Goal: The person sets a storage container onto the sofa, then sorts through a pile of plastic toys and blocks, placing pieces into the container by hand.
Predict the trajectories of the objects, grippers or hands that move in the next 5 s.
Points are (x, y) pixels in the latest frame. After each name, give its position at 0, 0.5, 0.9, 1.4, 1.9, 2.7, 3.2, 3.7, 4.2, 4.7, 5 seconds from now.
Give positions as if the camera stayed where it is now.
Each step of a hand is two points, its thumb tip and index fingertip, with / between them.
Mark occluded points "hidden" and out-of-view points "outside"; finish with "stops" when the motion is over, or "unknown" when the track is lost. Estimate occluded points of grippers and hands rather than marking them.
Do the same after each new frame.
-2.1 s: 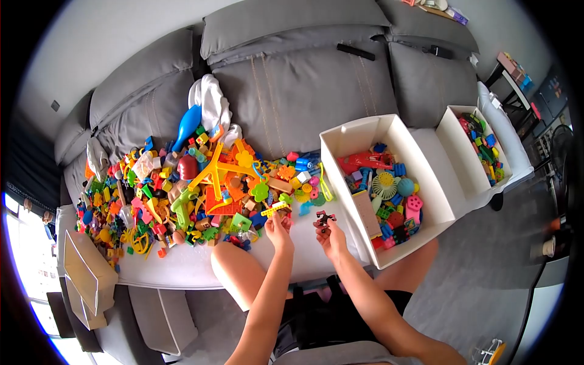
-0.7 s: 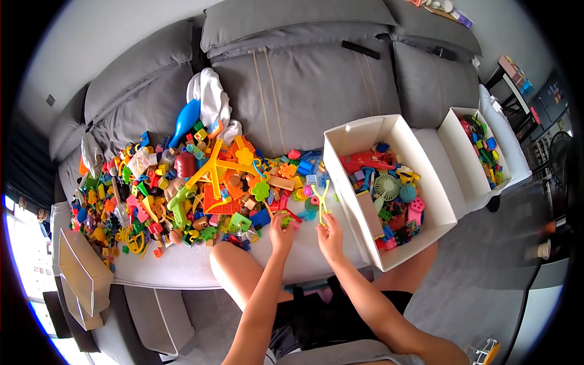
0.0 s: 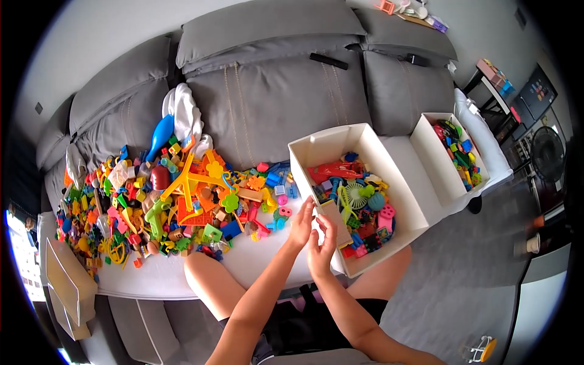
shiny blue toy: (276, 179) (276, 179) (275, 172) (274, 191) (269, 203) hidden hidden hidden hidden hidden hidden
pink-red toy piece: (263, 167) (263, 167) (263, 166) (266, 192) (256, 215) (359, 183) hidden hidden hidden hidden hidden
blue plastic block: hidden hidden hidden hidden hidden hidden (279, 227) (262, 221) (361, 151) stops
flat wooden block: (250, 194) (250, 194) (250, 194) (250, 194) (250, 194) (250, 194) (250, 194) (250, 194) (250, 194) (243, 209) (239, 218)
left hand: (309, 204)/(310, 198) (285, 190)/(285, 180) (265, 172)/(257, 162) (266, 200)/(262, 188) (261, 221)/(254, 208) (331, 202)/(326, 186) (272, 234)/(272, 222) (261, 226)/(256, 220) (300, 210)/(301, 203) (253, 229)/(247, 211) (245, 229)/(236, 218)
right hand: (315, 231)/(321, 217) (287, 184)/(288, 172) (273, 171)/(278, 159) (272, 197)/(270, 183) (269, 213)/(268, 202) (344, 212)/(364, 197) (282, 240)/(281, 224) (300, 223)/(294, 226) (322, 213)/(316, 210) (283, 226)/(280, 216) (290, 218)/(284, 223)

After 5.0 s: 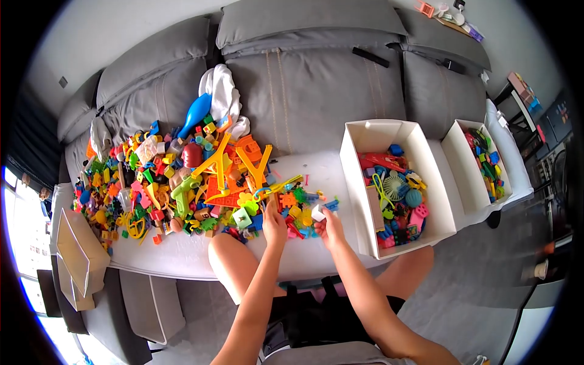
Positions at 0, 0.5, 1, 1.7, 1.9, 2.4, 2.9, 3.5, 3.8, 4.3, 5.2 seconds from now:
flat wooden block: (272, 203) (386, 171) (386, 171) (386, 171) (386, 171) (386, 171) (386, 171) (386, 171) (386, 171) (386, 171) hidden
small white block: (318, 213) (397, 187) hidden hidden hidden hidden hidden hidden hidden hidden hidden
light blue toy piece: (308, 233) (308, 233) (308, 233) (296, 218) (357, 188) hidden hidden hidden hidden hidden hidden
pink perforated toy wheel: hidden hidden (330, 221) (329, 221) (328, 221) (327, 221) (327, 228) (389, 201) (386, 198) (383, 194) (383, 194)
red toy stick: (294, 229) (294, 229) (294, 229) (294, 229) (294, 229) (300, 232) (292, 226) (380, 181) hidden hidden hidden
left hand: (277, 214)/(270, 202) (354, 185)/(347, 169) (308, 239)/(304, 226) (289, 212)/(294, 209) (345, 184)/(353, 175) (302, 237)/(300, 225) (299, 229)/(298, 224) (363, 183)/(363, 176) (319, 215)/(318, 210) (322, 220)/(324, 208) (358, 187)/(359, 176)
right hand: (324, 208)/(317, 212) (386, 205)/(378, 192) (327, 223)/(334, 211) (330, 216)/(332, 208) (372, 207)/(388, 196) (320, 228)/(331, 213) (319, 227)/(323, 224) (389, 203)/(388, 197) (339, 209)/(339, 203) (328, 217)/(331, 207) (376, 208)/(374, 198)

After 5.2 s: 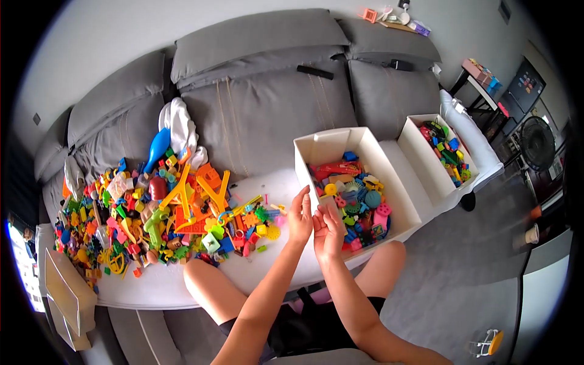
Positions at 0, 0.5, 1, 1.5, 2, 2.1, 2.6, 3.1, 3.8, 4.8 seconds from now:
small yellow block: (261, 230) (261, 230) (264, 229) (263, 228) (349, 177) stops
small peach toy stick: hidden (277, 209) (277, 209) (277, 209) (277, 209) (277, 209) (276, 212) (287, 241) hidden hidden
translucent blue brick: hidden hidden hidden hidden hidden hidden (277, 221) (277, 221) (277, 221) (290, 231)
left hand: (307, 197)/(308, 187) (266, 251)/(264, 245) (268, 232)/(259, 222) (267, 228)/(261, 227) (304, 214)/(302, 205) (285, 234)/(285, 228) (269, 250)/(266, 239) (256, 239)/(253, 236) (276, 236)/(273, 228) (246, 235)/(246, 234)
right hand: (328, 214)/(326, 205) (285, 236)/(291, 218) (284, 234)/(285, 229) (287, 233)/(290, 226) (323, 218)/(328, 201) (304, 220)/(303, 208) (278, 218)/(275, 208) (288, 238)/(288, 237) (307, 219)/(311, 204) (286, 235)/(289, 223)

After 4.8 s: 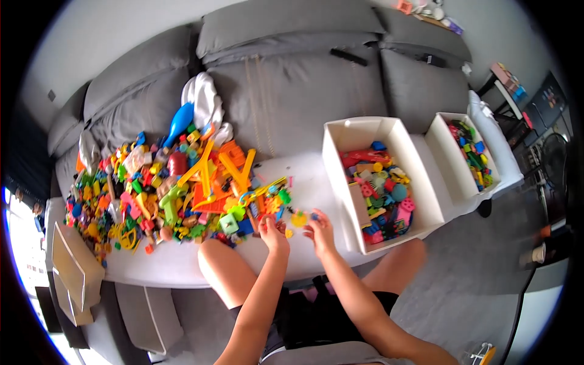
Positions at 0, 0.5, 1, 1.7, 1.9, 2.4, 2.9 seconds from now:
yellow spiky disc: (298, 219) (298, 219) (297, 218) (308, 226) (308, 231) (308, 232) (356, 188)
left hand: (268, 217)/(268, 216) (341, 190)/(344, 181) (285, 240)/(278, 228) (289, 239)/(283, 233) (276, 237)/(267, 234) (284, 235)/(281, 231) (325, 175)/(331, 171)
right hand: (310, 221)/(314, 209) (361, 209)/(379, 192) (297, 218)/(302, 206) (308, 224)/(307, 227) (309, 229)/(308, 231) (308, 229)/(308, 232) (355, 201)/(353, 198)

